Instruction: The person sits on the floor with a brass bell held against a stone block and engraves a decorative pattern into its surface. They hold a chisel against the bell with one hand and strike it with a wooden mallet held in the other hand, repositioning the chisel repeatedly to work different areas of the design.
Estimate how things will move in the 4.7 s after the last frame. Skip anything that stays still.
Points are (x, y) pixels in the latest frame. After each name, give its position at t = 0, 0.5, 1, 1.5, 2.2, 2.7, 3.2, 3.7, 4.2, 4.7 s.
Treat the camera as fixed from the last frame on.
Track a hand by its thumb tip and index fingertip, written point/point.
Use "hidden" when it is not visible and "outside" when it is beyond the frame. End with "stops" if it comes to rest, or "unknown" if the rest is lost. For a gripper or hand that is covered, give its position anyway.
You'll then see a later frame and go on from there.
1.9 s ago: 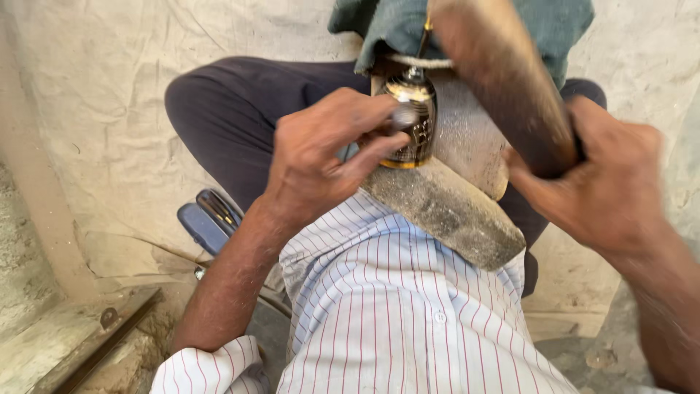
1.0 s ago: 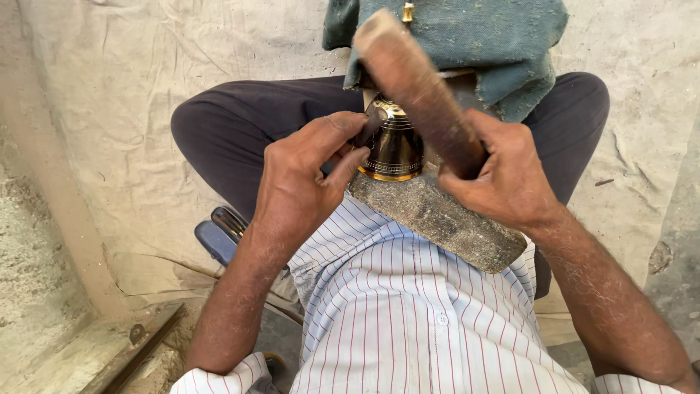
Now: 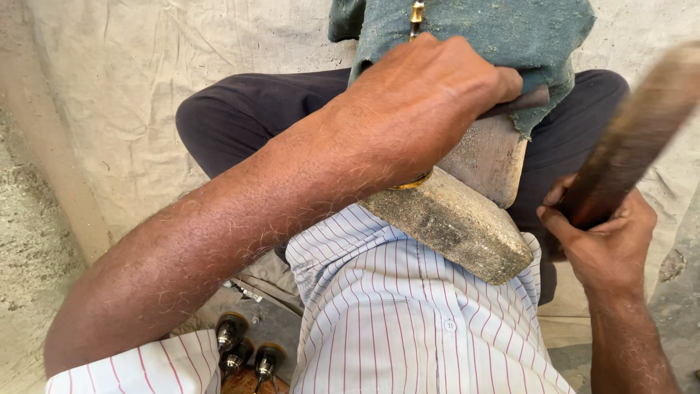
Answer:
dark metal chisel: (501, 107) (508, 141) (491, 147) (456, 87) (392, 96) (489, 103) (519, 126) (521, 182) (515, 138) (442, 104)
wooden mallet: (628, 148) (569, 174) (642, 183) outside outside (677, 121) (654, 178) (579, 206) (679, 175) outside
left hand: (468, 104)/(511, 84) (488, 120)/(488, 127) (470, 128)/(508, 124) (437, 128)/(454, 67) (420, 126)/(396, 90) (475, 140)/(494, 84) (473, 130)/(531, 102) (509, 162)/(515, 161) (470, 146)/(514, 118) (445, 138)/(438, 87)
right hand: (543, 209)/(564, 192) (536, 205)/(552, 198) (555, 202)/(582, 191) (657, 93)/(677, 37) (657, 55)/(670, 5) (604, 166)/(630, 133) (572, 192)/(598, 176) (560, 212)/(579, 210) (596, 189)/(619, 193) (605, 98)/(639, 60)

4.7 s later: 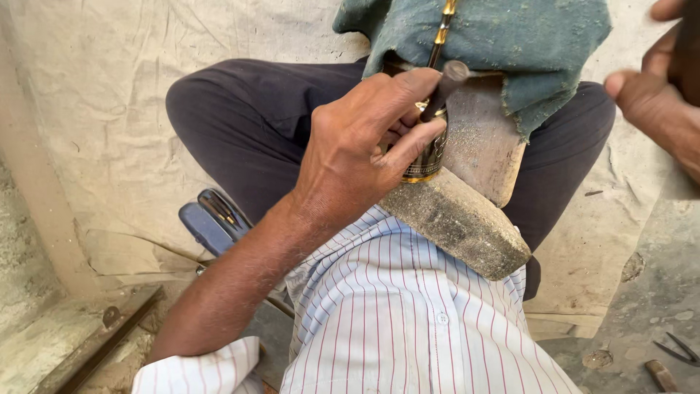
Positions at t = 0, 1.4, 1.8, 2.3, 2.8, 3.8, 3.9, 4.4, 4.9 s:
dark metal chisel: (439, 95) (419, 170) (414, 168) (412, 165) (411, 166) (489, 88) (490, 92) (513, 111) (510, 162)
wooden mallet: (689, 60) (569, 170) (565, 168) (558, 166) (553, 160) (640, 79) (656, 79) (655, 167) (574, 176)
left hand: (439, 129)/(436, 78) (426, 179)/(416, 151) (425, 180)/(412, 149) (425, 174)/(410, 149) (425, 174)/(410, 148) (474, 123)/(495, 60) (475, 124)/(499, 65) (475, 138)/(510, 94) (482, 139)/(524, 138)
right hand: (582, 102)/(613, 69) (438, 257)/(469, 223) (439, 250)/(466, 222) (435, 256)/(459, 222) (437, 248)/(462, 219) (618, 149)/(624, 148) (610, 128)/(620, 134) (617, 168)/(644, 145) (556, 194)/(568, 199)

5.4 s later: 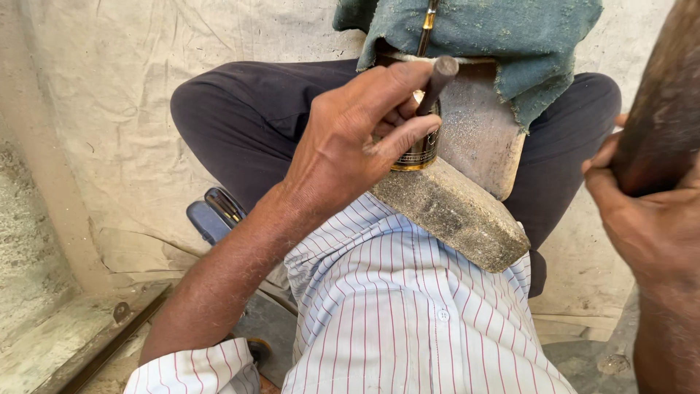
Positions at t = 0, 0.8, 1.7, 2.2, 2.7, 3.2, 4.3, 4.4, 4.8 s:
dark metal chisel: (434, 89) (413, 97) (449, 100) (506, 127) (495, 171) (461, 104) (420, 121) (428, 117) (441, 116)
wooden mallet: (664, 109) (497, 42) (680, 88) (588, 155) (551, 201) (646, 225) (551, 69) (571, 76) (659, 108)
left hand: (434, 128)/(433, 73) (426, 127)/(409, 87) (450, 125)/(446, 76) (465, 142)/(494, 113) (466, 148)/(489, 150) (459, 138)/(469, 90) (435, 134)/(424, 109) (442, 130)/(431, 101) (449, 132)/(439, 108)
right hand: (593, 165)/(620, 135) (612, 92)/(599, 70) (592, 117)/(605, 93) (557, 211)/(576, 194) (531, 217)/(558, 211) (603, 192)/(627, 194) (614, 139)/(636, 97) (616, 134)/(638, 91) (585, 166)/(609, 123)

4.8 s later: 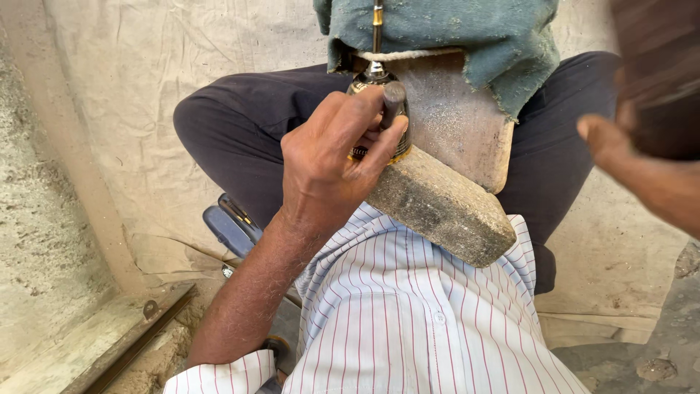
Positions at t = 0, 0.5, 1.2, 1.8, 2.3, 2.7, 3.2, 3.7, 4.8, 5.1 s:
dark metal chisel: (390, 106) (451, 108) (424, 111) (412, 113) (436, 148) (436, 155) (406, 107) (345, 100) (364, 111) (387, 147)
wooden mallet: (658, 77) (543, 126) (642, 115) (628, 182) (640, 176) (630, 186) (653, 76) hidden (579, 84) (408, 52)
left hand: (403, 122)/(386, 97) (423, 140)/(439, 99) (415, 135)/(411, 102) (407, 142)/(418, 92) (408, 148)/(458, 126) (407, 144)/(442, 133) (392, 138)/(397, 90) (367, 122)/(342, 89) (372, 137)/(370, 97) (355, 152)/(364, 124)
right hand: (579, 149)/(605, 99) (554, 196)/(570, 166) (591, 180)/(602, 167) (579, 203)/(610, 162) (560, 178)/(573, 181) (560, 174)/(569, 174) (627, 129)/(632, 120) (665, 25)/(674, 14) (532, 158)/(546, 135) (448, 142)/(439, 96)

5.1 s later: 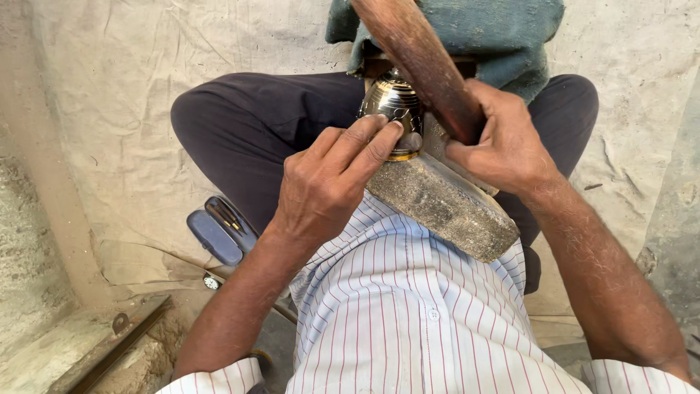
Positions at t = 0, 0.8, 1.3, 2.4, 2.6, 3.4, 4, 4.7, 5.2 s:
dark metal chisel: (407, 142) (377, 119) (455, 59) (466, 127) (464, 103) (402, 43) (371, 62) (474, 82) (469, 122)
wooden mallet: (421, 60) (438, 97) (611, 108) (609, 177) (612, 167) outside outside (560, 121) (624, 180)
left hand: (373, 148)/(389, 119) (362, 134)/(365, 103) (439, 103)/(452, 46) (433, 116)/(472, 107) (433, 123)/(475, 84) (408, 85)/(393, 32) (400, 85)/(377, 53) (439, 108)/(480, 56) (436, 124)/(481, 103)
right hand: (454, 144)/(447, 102) (455, 161)/(455, 122) (530, 171)/(543, 165) (522, 170)/(540, 169) (541, 166)/(567, 153) (672, 3)/outside (657, 27)/(658, 1) (545, 181)/(562, 167) (536, 192)/(553, 194)

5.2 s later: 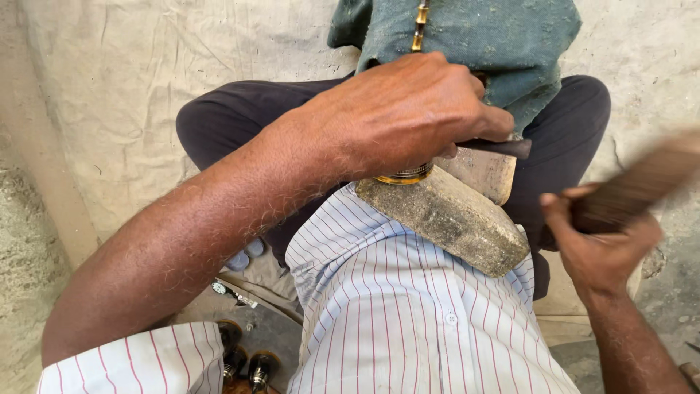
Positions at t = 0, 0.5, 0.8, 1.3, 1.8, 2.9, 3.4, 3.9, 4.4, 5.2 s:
dark metal chisel: (487, 146) (466, 109) (474, 128) (454, 114) (414, 97) (471, 118) (480, 152) (480, 198) (438, 111) (426, 121)
wooden mallet: (634, 188) (630, 208) (637, 199) (651, 114) (634, 31) (582, 131) (616, 225) (629, 264) (633, 225) (667, 70)
left hand: (453, 147)/(499, 128) (447, 141)/(477, 93) (446, 146)/(489, 104) (433, 143)/(453, 97) (418, 130)/(401, 88) (451, 145)/(473, 99) (452, 149)/(486, 135) (459, 174)/(489, 174) (432, 152)/(438, 101) (425, 149)/(417, 108)
right hand: (546, 199)/(563, 202) (584, 192)/(621, 174) (572, 190)/(594, 171) (598, 166)/(615, 131) (622, 94)/(625, 59) (577, 197)/(592, 175) (561, 200)/(583, 199) (545, 200)/(580, 194) (595, 188)/(639, 161) (633, 114)/(625, 82)

